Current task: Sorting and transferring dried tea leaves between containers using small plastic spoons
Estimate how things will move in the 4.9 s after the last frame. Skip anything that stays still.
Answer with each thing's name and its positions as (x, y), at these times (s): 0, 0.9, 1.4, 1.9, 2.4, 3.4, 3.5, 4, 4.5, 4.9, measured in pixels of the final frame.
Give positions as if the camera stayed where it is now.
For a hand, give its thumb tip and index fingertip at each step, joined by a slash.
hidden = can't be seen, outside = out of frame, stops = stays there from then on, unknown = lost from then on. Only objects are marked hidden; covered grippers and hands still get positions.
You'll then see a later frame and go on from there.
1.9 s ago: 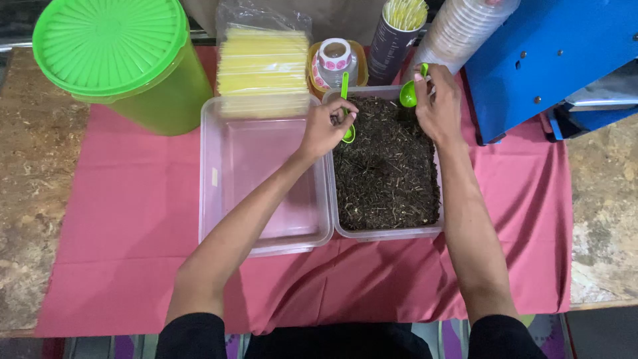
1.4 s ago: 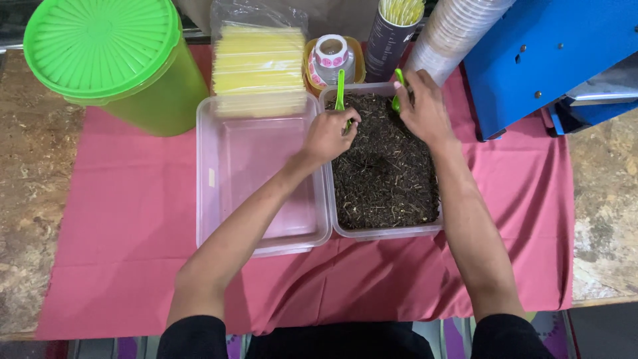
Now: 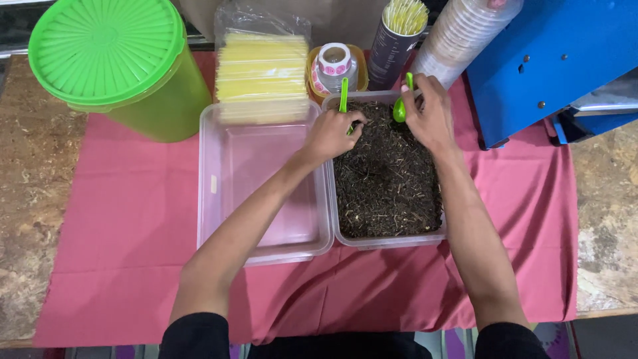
green plastic soup spoon: (404, 100) (411, 98) (399, 104) (407, 95) (418, 96) (415, 105) (413, 106) (420, 133) (402, 115) (403, 114)
left hand: (362, 129)/(364, 127) (361, 129)/(364, 125) (359, 127)/(365, 125) (359, 128)/(361, 125) (356, 113)/(361, 107) (357, 120)/(363, 116) (357, 120)/(362, 117) (357, 122)/(363, 117) (362, 127)/(366, 121) (360, 126)/(365, 121)
right hand: (407, 87)/(408, 85) (410, 89)/(411, 87) (398, 95)/(394, 92) (413, 83)/(406, 73) (421, 86)/(415, 82) (412, 95)/(412, 86) (409, 95)/(408, 82) (408, 115)/(409, 106) (396, 103)/(400, 98) (402, 100)/(407, 99)

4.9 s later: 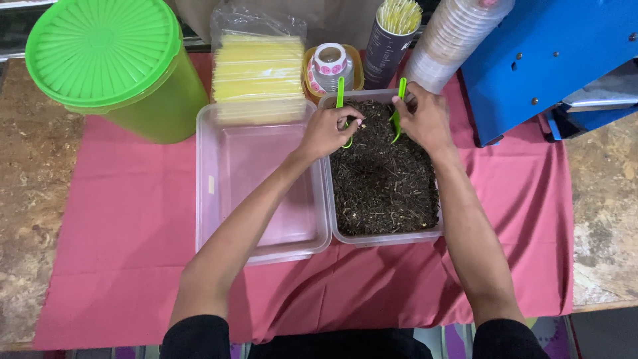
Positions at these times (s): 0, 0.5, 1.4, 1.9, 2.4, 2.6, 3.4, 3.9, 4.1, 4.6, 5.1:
green plastic soup spoon: (399, 112) (394, 102) (403, 86) (399, 85) (414, 86) (415, 93) (401, 99) (405, 100) (407, 101) (402, 98) (391, 101)
left hand: (357, 125)/(362, 119) (358, 125)/(367, 114) (350, 110)/(362, 101) (348, 110)/(359, 99) (350, 120)/(361, 116) (350, 121)/(362, 117) (351, 123)/(363, 119) (350, 120)/(362, 114) (350, 119)/(362, 112) (349, 119)/(362, 111) (349, 117)/(361, 106)
right hand: (398, 98)/(403, 97) (390, 93)/(389, 100) (416, 76)/(415, 78) (412, 79)/(411, 80) (417, 74)/(425, 78) (419, 80)/(424, 84) (401, 88)/(405, 91) (407, 87)/(406, 92) (413, 84)/(411, 88) (414, 83)/(413, 85) (398, 87)/(396, 89)

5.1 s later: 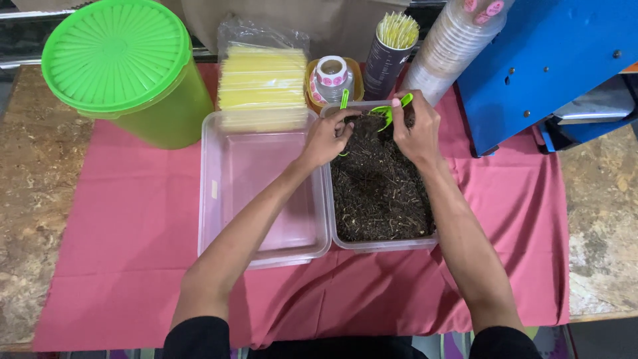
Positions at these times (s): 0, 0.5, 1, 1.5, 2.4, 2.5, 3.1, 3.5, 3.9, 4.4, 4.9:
green plastic soup spoon: (390, 111) (385, 111) (409, 105) (391, 129) (399, 114) (401, 112) (400, 107) (398, 106) (393, 106) (411, 115) (394, 143)
left hand: (349, 126)/(361, 115) (350, 125)/(361, 116) (350, 131)/(359, 132) (351, 133)/(361, 134) (349, 128)/(362, 120) (349, 128)/(361, 120) (350, 129)/(360, 121) (349, 130)/(361, 122) (350, 130)/(361, 120) (349, 131)/(358, 130) (349, 128)/(360, 121)
right hand: (397, 98)/(394, 99) (392, 102)/(391, 98) (405, 102)/(405, 97) (380, 122)/(385, 116) (400, 98)/(401, 92) (405, 97)/(406, 89) (411, 95)/(414, 87) (409, 96)/(412, 85) (400, 96)/(405, 84) (409, 101)/(410, 77) (389, 130)/(394, 123)

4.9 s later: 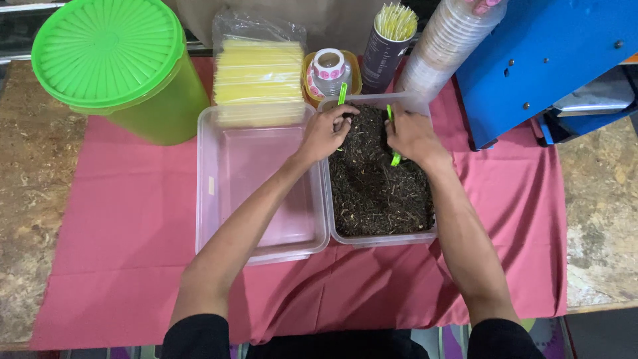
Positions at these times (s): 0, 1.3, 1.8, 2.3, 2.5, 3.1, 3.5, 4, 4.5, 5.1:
green plastic soup spoon: (393, 137) (393, 105) (387, 105) (386, 107) (385, 107) (409, 101) (396, 130) (409, 100) (398, 113) (391, 119)
right hand: (388, 123)/(394, 116) (404, 90)/(411, 80) (390, 95)/(400, 83) (389, 96)/(396, 84) (387, 96)/(396, 84) (407, 96)/(405, 85) (385, 115)/(390, 102) (407, 90)/(406, 79) (392, 103)/(395, 98) (391, 101)/(391, 94)

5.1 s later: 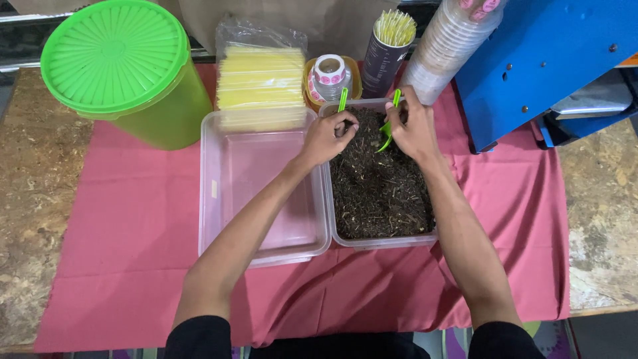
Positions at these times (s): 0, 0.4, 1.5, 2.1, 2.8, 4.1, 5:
green plastic soup spoon: (390, 123) (390, 120) (400, 115) (390, 136) (385, 115) (380, 110) (364, 171)
left hand: (354, 129)/(357, 124) (361, 144)/(367, 128) (349, 126)/(359, 121) (345, 119)/(358, 114) (342, 121)/(349, 96) (344, 119)/(354, 102) (345, 119)/(358, 105)
right hand: (390, 106)/(390, 98) (394, 100)/(395, 93) (400, 104)/(403, 99) (387, 122)/(390, 111) (386, 104)/(381, 98) (403, 118)/(385, 111) (376, 169)/(360, 163)

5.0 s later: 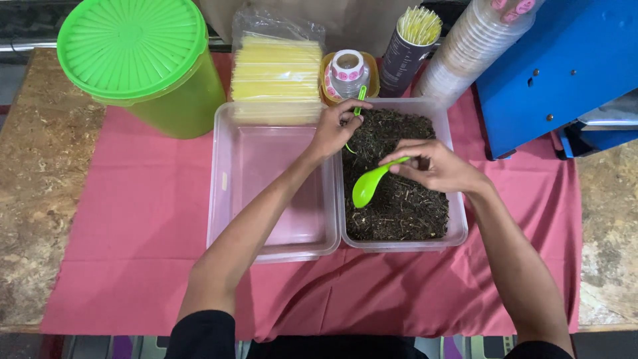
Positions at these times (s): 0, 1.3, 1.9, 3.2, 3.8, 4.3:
green plastic soup spoon: (380, 175) (399, 161) (430, 111) (411, 106) (420, 106) (413, 108)
left hand: (362, 119)/(376, 105) (359, 121)/(373, 109) (362, 118)/(376, 111) (359, 117)/(369, 106) (362, 113)/(369, 109) (359, 113)/(364, 111)
right hand: (392, 173)/(376, 165) (405, 164)/(395, 155) (434, 121)/(435, 102) (410, 93)/(409, 106) (428, 92)/(423, 104) (425, 93)/(421, 104)

